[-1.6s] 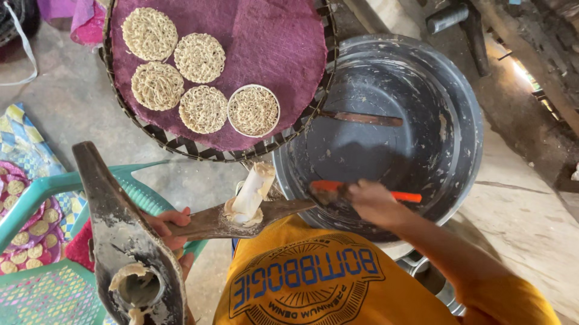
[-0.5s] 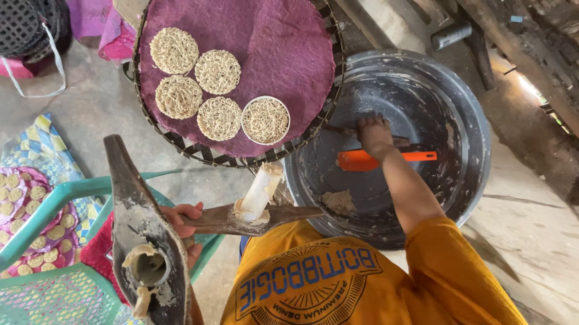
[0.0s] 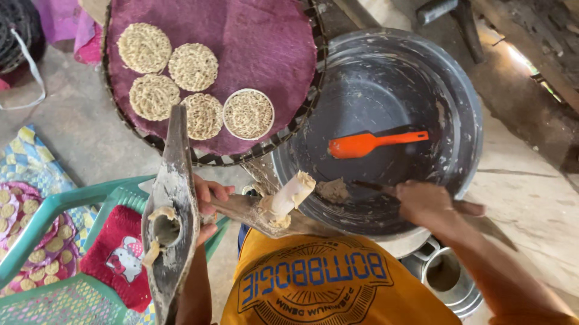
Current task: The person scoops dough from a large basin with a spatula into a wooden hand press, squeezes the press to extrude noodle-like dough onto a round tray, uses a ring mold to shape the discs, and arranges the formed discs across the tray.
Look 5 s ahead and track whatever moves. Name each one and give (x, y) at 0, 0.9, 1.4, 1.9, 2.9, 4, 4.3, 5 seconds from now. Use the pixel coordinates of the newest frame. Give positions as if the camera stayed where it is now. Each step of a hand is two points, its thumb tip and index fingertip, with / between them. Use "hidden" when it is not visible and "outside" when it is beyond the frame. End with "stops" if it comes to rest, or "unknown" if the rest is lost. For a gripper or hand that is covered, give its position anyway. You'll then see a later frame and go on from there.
wooden press half with dough barrel: (169, 221) (154, 233) (107, 241) (273, 227) (300, 196) (287, 151) (318, 160) (349, 150)
wooden press half with white plunger: (271, 217) (263, 221) (208, 234) (244, 269) (297, 225) (300, 208) (337, 219) (355, 208)
narrow brown wooden spatula: (412, 196) (370, 213) (399, 201) (380, 213) (472, 284) (474, 217) (429, 166) (444, 134)
lump of beige dough: (332, 190) (317, 196) (350, 180) (310, 203) (309, 190) (295, 113) (321, 125) (374, 104)
left hand: (219, 228)/(208, 213) (206, 238)/(196, 222) (172, 251)/(169, 210) (274, 230)/(272, 200) (303, 189)/(294, 146) (299, 156)/(288, 125) (331, 166)/(314, 121) (347, 150)/(341, 115)
right hand: (406, 200)/(399, 194) (363, 221)/(354, 207) (409, 213)/(398, 200) (390, 208)/(367, 179) (377, 277)/(376, 268) (453, 277)/(489, 270) (431, 201)/(453, 188) (434, 164)/(454, 156)

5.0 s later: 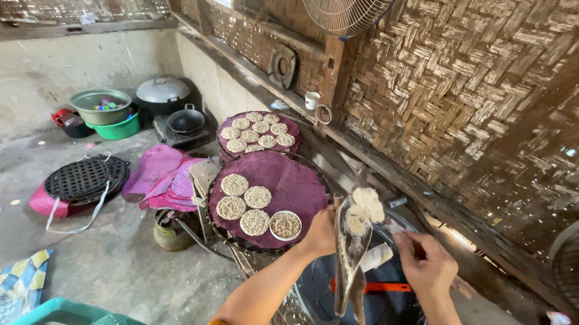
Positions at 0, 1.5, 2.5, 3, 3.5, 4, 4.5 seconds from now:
wooden press half with dough barrel: (353, 230) (149, 213) (214, 209) (195, 204) (193, 197) (194, 198) (240, 186)
wooden press half with white plunger: (359, 275) (224, 200) (198, 189) (166, 194) (166, 188) (166, 191) (265, 188)
narrow brown wooden spatula: (407, 239) (369, 282) stops
white ring mold: (285, 226) (285, 226) (285, 226) (284, 227) (288, 201) stops
lump of beige dough: (364, 209) (159, 219) hidden hidden hidden hidden hidden
left hand: (352, 227)/(347, 211) (164, 231)/(170, 200) (205, 184)/(214, 181) (200, 194)/(205, 193) (206, 192)/(206, 187) (200, 191)/(204, 189) (245, 201)/(252, 180)
right hand: (402, 242)/(411, 238) (207, 219)/(233, 182) (304, 212)/(308, 213) (299, 224)/(304, 227) (304, 199)/(309, 201) (300, 202)/(305, 204) (264, 211)/(257, 215)

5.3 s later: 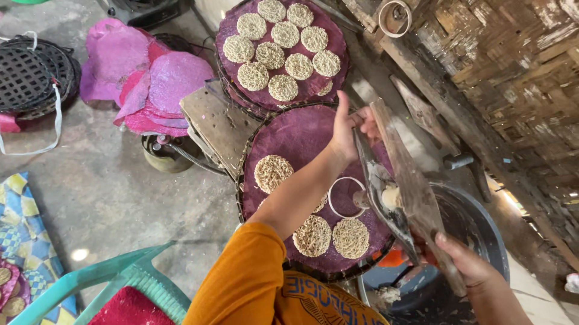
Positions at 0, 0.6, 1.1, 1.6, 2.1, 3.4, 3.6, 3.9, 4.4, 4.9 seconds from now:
wooden press half with dough barrel: (380, 197) (380, 200) (364, 188) (381, 190) (367, 191) (261, 199) (261, 196) (250, 202) (247, 207) (257, 220)
wooden press half with white plunger: (418, 199) (420, 198) (395, 186) (409, 194) (392, 192) (230, 173) (225, 174) (216, 178) (215, 179) (223, 192)
white ring mold: (348, 197) (348, 197) (348, 197) (348, 197) (348, 197) (345, 197) (361, 193) (383, 214) (309, 250) (309, 250)
left hand: (339, 92)/(388, 106) (354, 93)/(394, 101) (327, 80)/(364, 97) (356, 84)/(380, 105) (341, 81)/(365, 105) (254, 144)/(259, 148) (242, 159)/(250, 159) (241, 166)/(249, 163) (243, 173)/(251, 165) (246, 183)/(255, 169)
right hand: (443, 236)/(404, 234) (448, 231)/(398, 241) (417, 222)/(391, 225) (428, 232)/(411, 246) (404, 227)/(392, 243) (360, 195)/(366, 197) (379, 197)/(381, 197) (398, 218)/(402, 220) (408, 206)/(413, 206) (380, 242)/(373, 240)

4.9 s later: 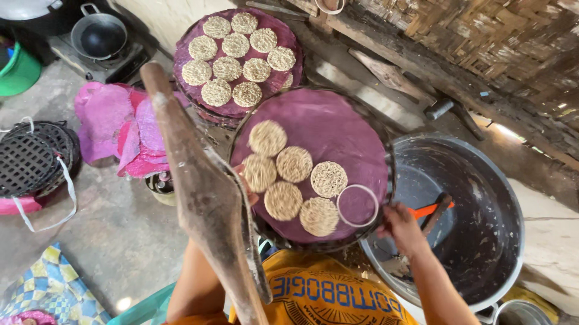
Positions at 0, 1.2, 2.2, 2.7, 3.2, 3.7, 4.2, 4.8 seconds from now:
wooden press half with dough barrel: (248, 217) (335, 225) (335, 218) (346, 218) (364, 210) (432, 208) (368, 225) (305, 188)
wooden press half with white plunger: (210, 200) (356, 222) (353, 221) (366, 215) (387, 204) (507, 224) (570, 284) (380, 241)
round woven tray with purple liner: (312, 168) (302, 175) stops
left hand: (227, 186)/(234, 172) (275, 125)/(304, 128) (286, 120)/(312, 131) (324, 191)/(328, 198) (311, 218)/(313, 196) (405, 206)/(404, 193) (375, 247)/(389, 214) (314, 202)/(319, 171)
right hand: (383, 206)/(378, 207) (388, 244)/(375, 271) (382, 251)/(381, 272) (391, 254)/(378, 261) (403, 245)/(383, 257) (466, 228)/(504, 217) outside (417, 240)/(415, 228)

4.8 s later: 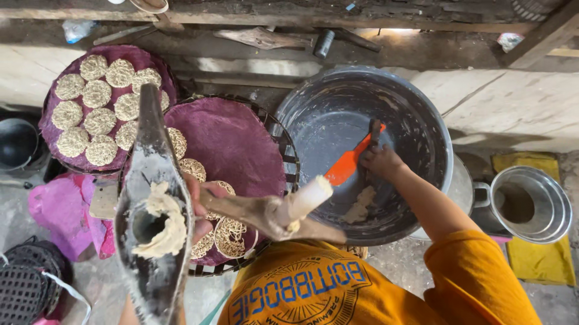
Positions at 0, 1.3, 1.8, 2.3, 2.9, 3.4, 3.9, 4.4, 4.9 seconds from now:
wooden press half with dough barrel: (154, 217) (168, 235) (216, 228) (238, 202) (298, 172) (272, 142) (306, 148) (251, 132) (300, 153)
wooden press half with white plunger: (271, 218) (272, 231) (276, 227) (265, 242) (277, 224) (296, 207) (294, 209) (288, 192) (305, 217)
narrow brown wooden spatula: (373, 153) (399, 213) (405, 212) (423, 192) (419, 170) (412, 165) (406, 226) (399, 163) (370, 165)
lump of beige dough: (360, 205) (346, 222) (349, 226) (364, 192) (272, 211) (274, 119) (286, 173) (240, 131) (275, 162)
left hand: (166, 226)/(170, 188) (200, 243)/(213, 218) (223, 217)/(237, 198) (242, 202)/(240, 169) (297, 173)/(293, 147) (281, 141)/(277, 118) (303, 150)/(297, 131) (261, 115)/(283, 103) (308, 158)/(306, 120)
right hand: (367, 174)/(361, 163) (392, 222)/(378, 219) (393, 221)/(388, 219) (439, 204)/(429, 186) (370, 193)/(342, 154) (425, 184)/(421, 173) (337, 209)/(321, 192) (389, 160)/(404, 150) (314, 177)/(310, 164)

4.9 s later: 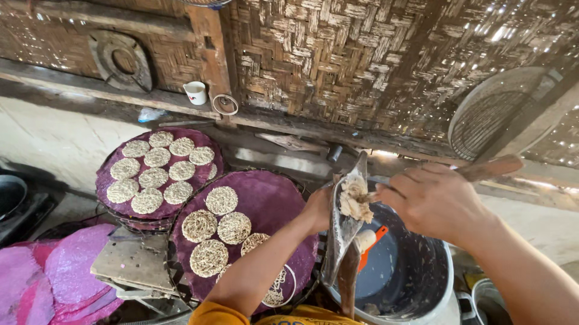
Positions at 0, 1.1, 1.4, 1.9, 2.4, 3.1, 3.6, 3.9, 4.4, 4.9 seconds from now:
wooden press half with dough barrel: (346, 212) (334, 199) (348, 197) (354, 205) (213, 207) (205, 219) (195, 223) (201, 223) (205, 214) (260, 255)
wooden press half with white plunger: (348, 266) (347, 249) (362, 240) (363, 255) (293, 233) (295, 254) (290, 261) (291, 265) (308, 252) (341, 223)
narrow brown wooden spatula: (434, 183) (434, 191) (408, 218) (415, 228) (443, 287) (397, 308) (401, 315) (387, 280) (380, 252) (380, 252)
lump of beige dough: (356, 199) (338, 181) (349, 183) (359, 186) (214, 201) (203, 216) (194, 223) (199, 222) (201, 215) (268, 260)
left hand: (356, 213)/(350, 190) (344, 195)/(339, 178) (355, 188)/(349, 172) (355, 202)/(349, 185) (244, 200)/(247, 193) (242, 231)/(238, 214) (235, 236)/(230, 218) (239, 235)/(235, 219) (243, 210)/(231, 172) (272, 269)/(273, 236)
right hand: (394, 199)/(390, 192) (431, 195)/(440, 186) (397, 212)/(406, 209) (400, 224)/(409, 218) (421, 293)/(431, 292) outside/(386, 320) outside/(386, 323) (376, 292)/(375, 288) (357, 254)/(329, 253) (346, 259)/(338, 190)

